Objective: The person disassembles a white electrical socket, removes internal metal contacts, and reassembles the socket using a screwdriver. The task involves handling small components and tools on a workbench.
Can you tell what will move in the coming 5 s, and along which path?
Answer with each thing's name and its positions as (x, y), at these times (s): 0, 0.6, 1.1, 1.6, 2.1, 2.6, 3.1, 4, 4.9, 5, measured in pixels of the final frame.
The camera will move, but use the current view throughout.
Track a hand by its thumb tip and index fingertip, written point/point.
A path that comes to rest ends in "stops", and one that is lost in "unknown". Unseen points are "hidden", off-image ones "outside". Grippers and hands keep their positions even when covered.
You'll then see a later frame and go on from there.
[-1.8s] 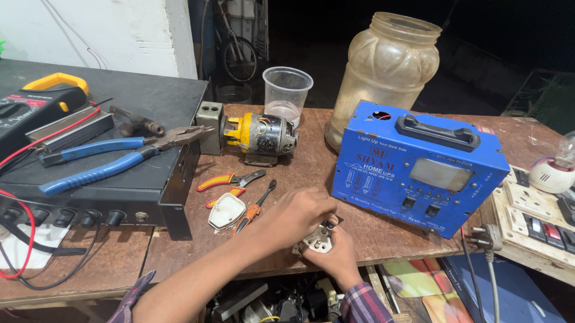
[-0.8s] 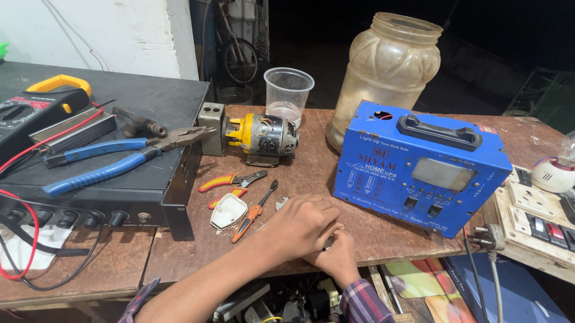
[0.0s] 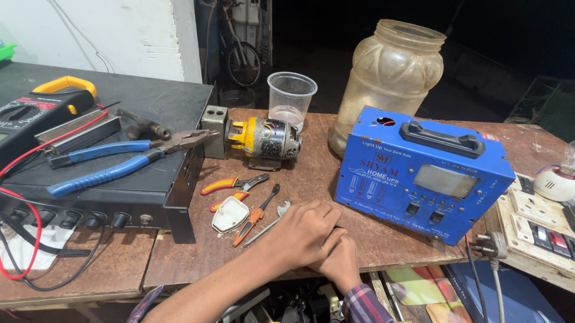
white three-pin plug base: (345, 240) (324, 245) (338, 240) (347, 244) (350, 240) (347, 235) (346, 235) (342, 232) (335, 228) (334, 228)
small black socket piece: hidden hidden hidden (362, 230) (363, 232) (358, 229) (354, 227) (346, 217) (329, 201) (331, 201)
left hand: (342, 234)/(331, 224) (324, 211)/(318, 199) (346, 203)/(336, 190) (355, 230)/(364, 213) (347, 247)/(357, 231) (340, 241)/(349, 230) (349, 224)/(340, 221) (342, 219)/(332, 212) (328, 200)/(318, 200) (328, 198)/(318, 198)
right hand: (303, 252)/(319, 244) (303, 250)/(321, 230) (318, 244)/(334, 228) (326, 246)/(339, 233) (331, 241)/(342, 226) (331, 240)/(341, 222) (330, 236)/(345, 234) (330, 224)/(338, 223) (320, 232)/(342, 218) (319, 231)/(342, 218)

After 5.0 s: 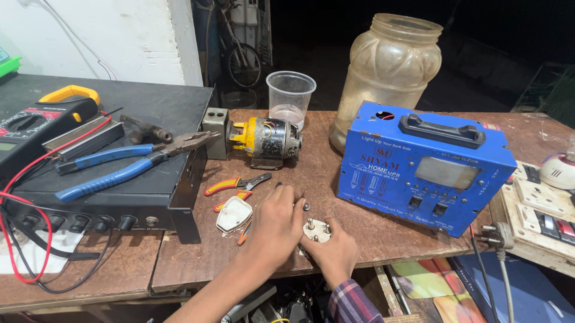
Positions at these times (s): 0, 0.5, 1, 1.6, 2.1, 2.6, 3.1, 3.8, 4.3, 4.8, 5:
small black socket piece: (305, 206) (305, 220) (303, 223) (305, 222) (305, 222) (307, 222) (306, 222) (301, 208) (302, 212) (304, 232) (304, 232)
left hand: (302, 204)/(292, 204) (293, 222)/(298, 210) (300, 226)/(298, 213) (295, 220)/(297, 215) (302, 219)/(304, 214) (307, 215)/(312, 209) (304, 217)/(310, 209) (286, 215)/(291, 204) (282, 226)/(294, 204) (294, 234)/(304, 222) (294, 233)/(305, 220)
right hand: (301, 235)/(325, 221) (302, 243)/(322, 225) (302, 243)/(318, 228) (303, 244)/(320, 228) (303, 245)/(318, 228) (302, 245)/(316, 226) (302, 244)/(316, 227) (301, 243)/(318, 228) (302, 246)/(317, 226) (307, 255)/(314, 232) (307, 255)/(314, 232)

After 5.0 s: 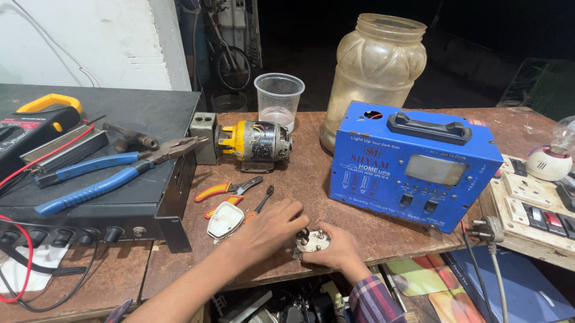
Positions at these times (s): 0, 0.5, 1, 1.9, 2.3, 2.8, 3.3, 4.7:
white three-pin plug base: (314, 241) (315, 242) (315, 243) (315, 242) (315, 242) (318, 241) (316, 238) (322, 250)
left hand: (292, 235)/(302, 221) (288, 243)/(299, 226) (291, 242)/(301, 222) (292, 241)/(304, 227) (291, 239)/(301, 227) (302, 235)/(309, 226) (299, 228)/(302, 221) (312, 246)/(322, 238)
right hand: (305, 257)/(312, 233) (306, 257)/(312, 234) (307, 257)/(313, 234) (307, 256)/(313, 234) (307, 258)/(312, 234) (304, 255)/(312, 231) (299, 245)/(318, 229) (311, 264)/(318, 246)

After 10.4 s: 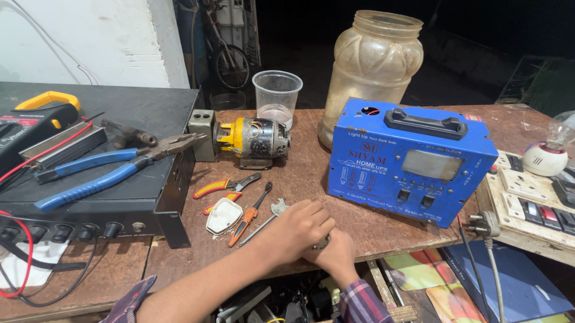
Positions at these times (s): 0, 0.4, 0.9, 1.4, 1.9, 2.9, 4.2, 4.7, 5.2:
left hand: (318, 237)/(322, 230) (317, 240)/(322, 226) (316, 238)/(322, 224) (314, 235)/(315, 222) (319, 228)/(316, 219) (318, 227)/(320, 220) (324, 226)/(327, 218) (319, 227)/(321, 219) (319, 225)/(320, 217)
right hand: (302, 250)/(317, 239) (310, 238)/(317, 234) (311, 235)/(319, 235) (309, 234)/(317, 233) (297, 241)/(315, 235) (298, 243)/(319, 233) stops

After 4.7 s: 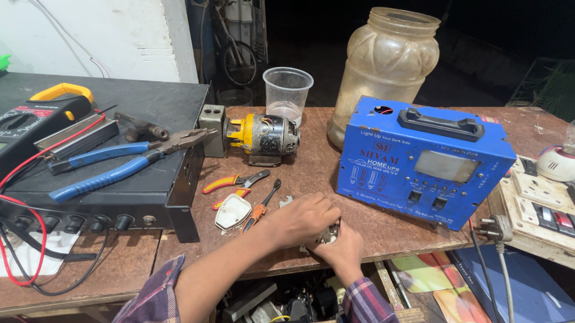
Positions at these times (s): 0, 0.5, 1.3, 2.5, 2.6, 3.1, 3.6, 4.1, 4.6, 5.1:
white three-pin plug base: (327, 235) (328, 234) (325, 225) (319, 225) (319, 225) (319, 227) (319, 229) stops
small black socket piece: (334, 226) (333, 223) (328, 210) (315, 189) (306, 187) (296, 190) (321, 213) (320, 215) hidden hidden
left hand: (326, 225)/(329, 217) (326, 223)/(328, 215) (315, 215)/(325, 196) (312, 187)/(306, 181) (305, 185)/(296, 179) (288, 194)/(289, 185) (312, 203)/(322, 197) (317, 212)/(326, 202) (319, 218)/(324, 212) (319, 224)/(325, 219)
right hand: (307, 240)/(327, 231) (307, 241)/(327, 232) (306, 237)/(322, 229) (303, 233)/(322, 221) (305, 233)/(321, 220) (302, 235)/(320, 220) (305, 239)/(319, 221) (304, 240)/(321, 224) (302, 241)/(320, 226) (304, 243)/(321, 231)

